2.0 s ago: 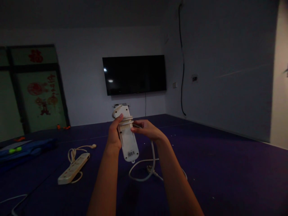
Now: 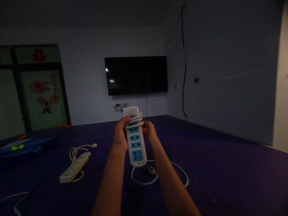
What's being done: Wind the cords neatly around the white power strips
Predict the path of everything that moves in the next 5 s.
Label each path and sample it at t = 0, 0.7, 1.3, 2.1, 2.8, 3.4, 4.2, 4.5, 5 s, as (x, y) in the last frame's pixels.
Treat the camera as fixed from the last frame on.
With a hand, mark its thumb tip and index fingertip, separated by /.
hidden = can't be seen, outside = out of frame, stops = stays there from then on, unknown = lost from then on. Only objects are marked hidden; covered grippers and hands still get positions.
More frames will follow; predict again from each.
white power strip with blue sockets and cord: (135, 136) (128, 136) (128, 115) (116, 125) (124, 134) (124, 134) (126, 137) stops
left hand: (130, 115)/(138, 117) (126, 117)/(130, 120) (131, 114)/(124, 114) (116, 114)/(111, 115) (118, 115)/(122, 115) (124, 117)/(124, 118) (124, 115)/(128, 121) stops
right hand: (140, 126)/(136, 126) (130, 134)/(126, 122) (133, 121)/(133, 110) (124, 121)/(118, 117) (139, 123)/(136, 123) (124, 128)/(123, 117) (125, 127)/(128, 129) stops

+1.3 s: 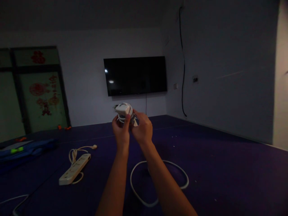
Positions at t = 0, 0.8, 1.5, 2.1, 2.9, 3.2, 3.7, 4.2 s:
white power strip with blue sockets and cord: (126, 115) (114, 125) (122, 134) (122, 134) (124, 138) (125, 138) (124, 138) (122, 137)
left hand: (129, 114)/(123, 114) (114, 114)/(109, 116) (115, 115)/(121, 116) (122, 118)/(123, 118) (122, 116)/(126, 122) (123, 116)/(127, 121) (123, 117)/(126, 121) (116, 114)/(123, 119)
right hand: (132, 121)/(131, 111) (122, 121)/(116, 118) (138, 124)/(135, 123) (123, 128)/(121, 118) (124, 128)/(126, 129) (124, 128)/(127, 129) (124, 128)/(126, 130) (120, 128)/(124, 126)

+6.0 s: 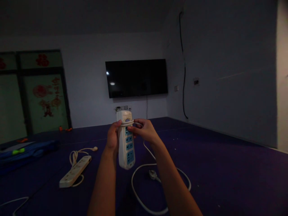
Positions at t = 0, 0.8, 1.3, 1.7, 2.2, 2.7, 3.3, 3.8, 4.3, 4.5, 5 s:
white power strip with blue sockets and cord: (126, 140) (125, 127) (125, 135) (128, 138) (133, 122) (122, 123) (124, 141) (125, 144) (115, 139) (118, 141) (124, 148)
right hand: (127, 128)/(128, 124) (126, 126)/(127, 119) (142, 120)/(139, 119) (128, 134)/(127, 128) (132, 122)/(138, 112) (128, 125)/(123, 121) (140, 124)/(136, 123) (164, 112)/(159, 111) (159, 130)/(156, 129) (154, 133)/(151, 131) (133, 128)/(131, 134)

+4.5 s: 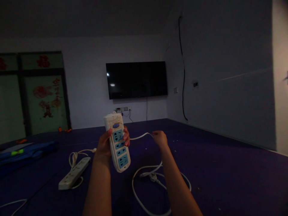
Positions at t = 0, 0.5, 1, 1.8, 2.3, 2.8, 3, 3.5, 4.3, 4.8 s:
white power strip with blue sockets and cord: (117, 142) (124, 149) (125, 149) (98, 135) (108, 148) (119, 155) (122, 159) (123, 168) (122, 167) (122, 169)
left hand: (111, 130)/(126, 131) (117, 152)/(136, 147) (120, 150)/(137, 146) (104, 121)/(99, 126) (111, 160)/(111, 149) (118, 169)/(123, 155) (120, 173)/(125, 159) (121, 183)/(126, 169) (142, 144)/(133, 120) (144, 143)/(143, 139)
right hand: (154, 135)/(151, 133) (132, 130)/(130, 136) (129, 130)/(130, 133) (148, 154)/(146, 151) (171, 121)/(166, 126) (182, 116)/(173, 119) (182, 116)/(173, 119) (177, 113)/(169, 118) (139, 126)/(139, 107) (135, 121)/(135, 103)

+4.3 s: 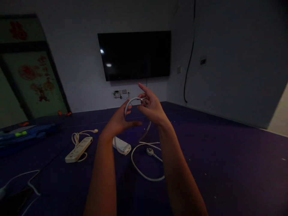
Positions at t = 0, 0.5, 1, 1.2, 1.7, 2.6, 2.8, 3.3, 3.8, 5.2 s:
left hand: (141, 124)/(131, 101) (143, 123)/(142, 119) (101, 103)/(99, 104) (92, 107)/(90, 107) (103, 105)/(103, 104) (131, 110)/(132, 112) (122, 106)/(122, 109) (111, 101)/(112, 103) (104, 97)/(107, 99) (105, 106)/(108, 109)
right hand: (138, 106)/(138, 84) (133, 101)/(132, 79) (141, 140)/(135, 131) (141, 144)/(141, 139) (141, 113)/(143, 116) (139, 105)/(137, 104) (127, 124)/(125, 122) (130, 129)/(132, 128) (135, 125)/(135, 128) (129, 133)/(125, 127)

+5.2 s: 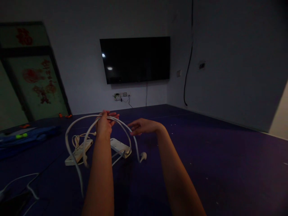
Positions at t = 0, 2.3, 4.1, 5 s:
white power strip with blue sockets and cord: (120, 148) (125, 145) (137, 145) (138, 147)
left hand: (107, 109)/(109, 112) (95, 103)/(99, 105) (102, 115)/(100, 119) (137, 126)/(133, 124)
right hand: (130, 136)/(126, 129) (145, 102)/(141, 109) (158, 107)/(164, 114) (145, 107)/(145, 110)

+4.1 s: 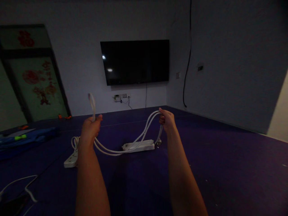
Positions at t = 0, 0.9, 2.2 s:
left hand: (103, 116)/(101, 120) (138, 127)/(134, 126) (149, 139)/(136, 139)
right hand: (158, 109)/(164, 115) (146, 109)/(146, 111) (137, 112)/(138, 121)

